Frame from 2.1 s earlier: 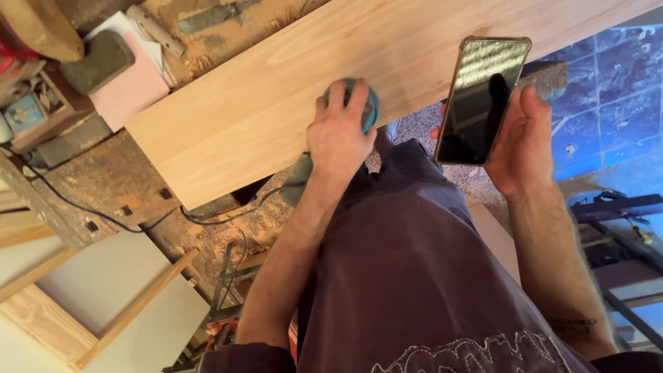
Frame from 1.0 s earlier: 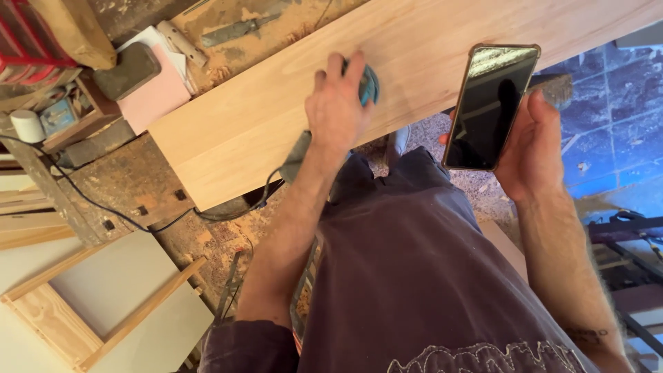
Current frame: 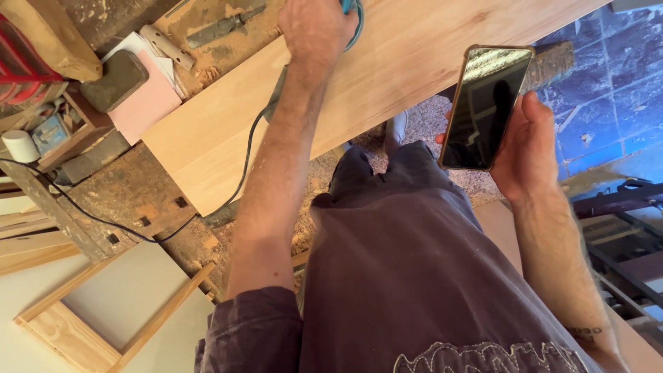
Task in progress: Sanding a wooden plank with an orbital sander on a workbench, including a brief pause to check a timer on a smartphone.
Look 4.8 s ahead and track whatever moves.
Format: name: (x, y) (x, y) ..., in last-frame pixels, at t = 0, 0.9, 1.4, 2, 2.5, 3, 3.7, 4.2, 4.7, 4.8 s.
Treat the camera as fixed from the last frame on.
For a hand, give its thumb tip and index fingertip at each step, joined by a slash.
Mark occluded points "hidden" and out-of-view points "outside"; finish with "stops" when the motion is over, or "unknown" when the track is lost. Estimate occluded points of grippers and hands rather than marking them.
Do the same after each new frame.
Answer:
teal orbital sander: (337, 23) (183, 126) (232, 84) outside (330, 29) (253, 107) (364, 18) outside (279, 73) (256, 91)
black smartphone in clear case: (485, 108) (399, 129) (439, 115) (538, 84) (527, 79) (504, 88) (591, 61) (662, 54) (524, 90) (486, 101)
left hand: (347, 6)/outside (181, 120)/(149, 104) (234, 74)/(205, 47) outside (334, 29)/outside (247, 107)/(222, 78) (364, 12)/outside outside (276, 68)/(252, 40) (255, 88)/(231, 61)
right hand: (527, 94)/(467, 86) (425, 115)/(388, 105) (472, 98)/(428, 99) (590, 66)/(518, 61) (574, 63)/(515, 52) (544, 79)/(515, 54) (593, 132)/(624, 17) (639, 120)/outside (508, 165)/(562, 39) (475, 177)/(525, 57)

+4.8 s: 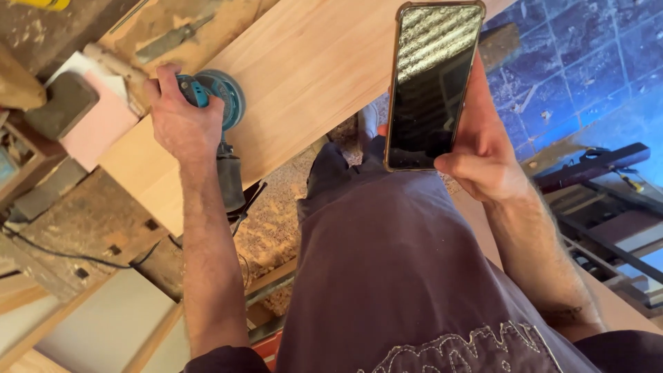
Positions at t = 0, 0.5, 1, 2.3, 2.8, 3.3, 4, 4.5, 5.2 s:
teal orbital sander: (212, 100) (191, 147) (265, 100) (298, 63) (232, 141) (236, 152) (291, 176) (321, 189) (299, 80)
black smartphone in clear case: (433, 86) (330, 152) (382, 143) (549, 31) (454, 176) (452, 268) outside hidden hidden
left hand: (211, 98)/(180, 72) (198, 145)/(160, 127) (281, 101)/(253, 68) (301, 69)/(282, 35) (233, 145)/(214, 113) (234, 151)/(221, 119) unknown
right hand: (433, 161)/(463, 39) (313, 211)/(358, 101) (369, 213)/(412, 99) (581, 61)/outside (490, 192)/(422, 158) (476, 281)/(432, 249) outside outside (520, 270)/(529, 270)

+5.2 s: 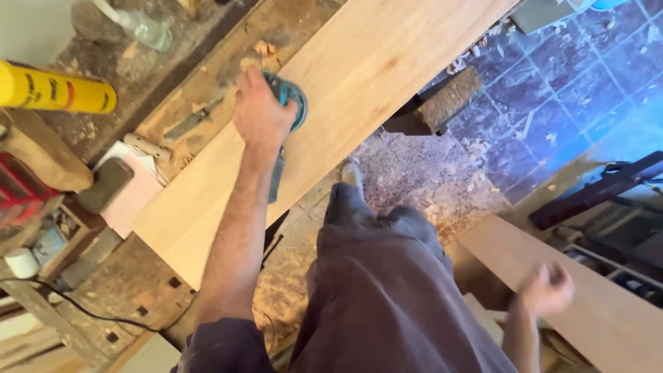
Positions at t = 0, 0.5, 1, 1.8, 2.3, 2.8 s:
teal orbital sander: (283, 104) (268, 92) (260, 91) (231, 100) (221, 117) (201, 147)
left hand: (291, 101)/(260, 78) (286, 98)/(240, 71) (273, 99)/(232, 88) (257, 107)/(209, 97) (241, 121)/(196, 120) (229, 151)/(180, 145)
right hand: (546, 273)/(557, 271) outside outside outside unknown

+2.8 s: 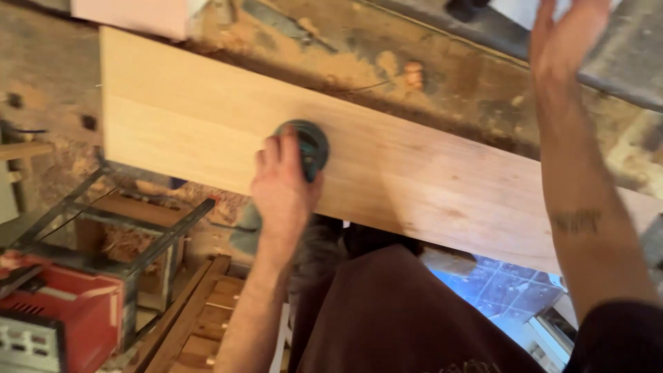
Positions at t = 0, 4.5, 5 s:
teal orbital sander: (301, 151) (175, 113) (190, 100)
left hand: (315, 180)/(289, 132) (182, 100)/(144, 91) (194, 93)/(161, 75)

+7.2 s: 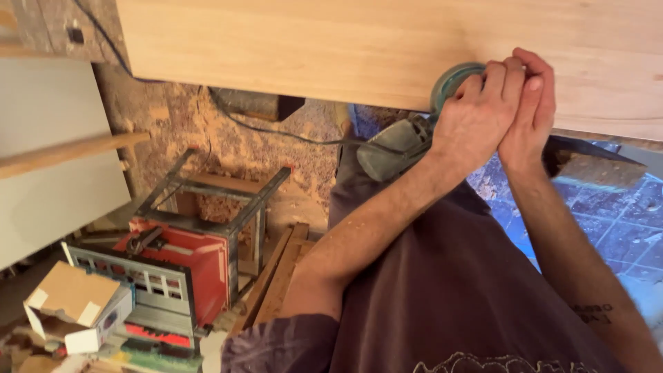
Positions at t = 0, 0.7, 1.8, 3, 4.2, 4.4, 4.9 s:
teal orbital sander: (464, 95) (272, 55) (429, 51) (172, 32) outside outside outside
left hand: (535, 78)/(507, 66) (286, 79)/(263, 18) (431, 86)/(435, 35) unknown
right hand: (512, 83)/(509, 58) (264, 39)/(258, 15) (452, 61)/(449, 24) (178, 23)/(194, 2) (607, 87)/(653, 69) (615, 88)/(658, 71) (616, 92)/(660, 71)

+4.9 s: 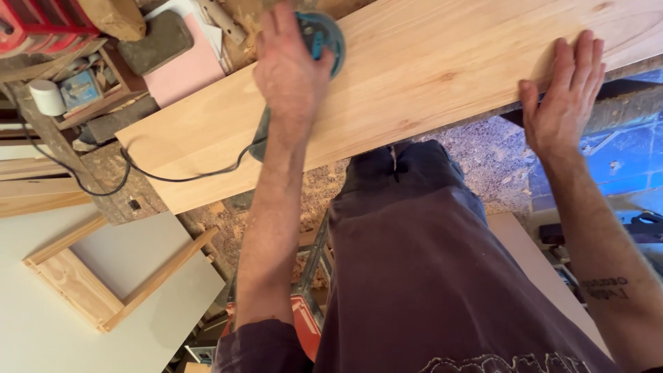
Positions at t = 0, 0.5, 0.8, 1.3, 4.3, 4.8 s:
teal orbital sander: (316, 44) (215, 95) (274, 62) outside (258, 51) outside
left hand: (329, 52)/(285, 5) (218, 91)/(175, 74) (283, 62)/(236, 28) outside (273, 63)/(238, 40) outside
right hand: (522, 84)/(562, 39) (508, 87)/(549, 43) (519, 79)/(561, 34) outside unknown

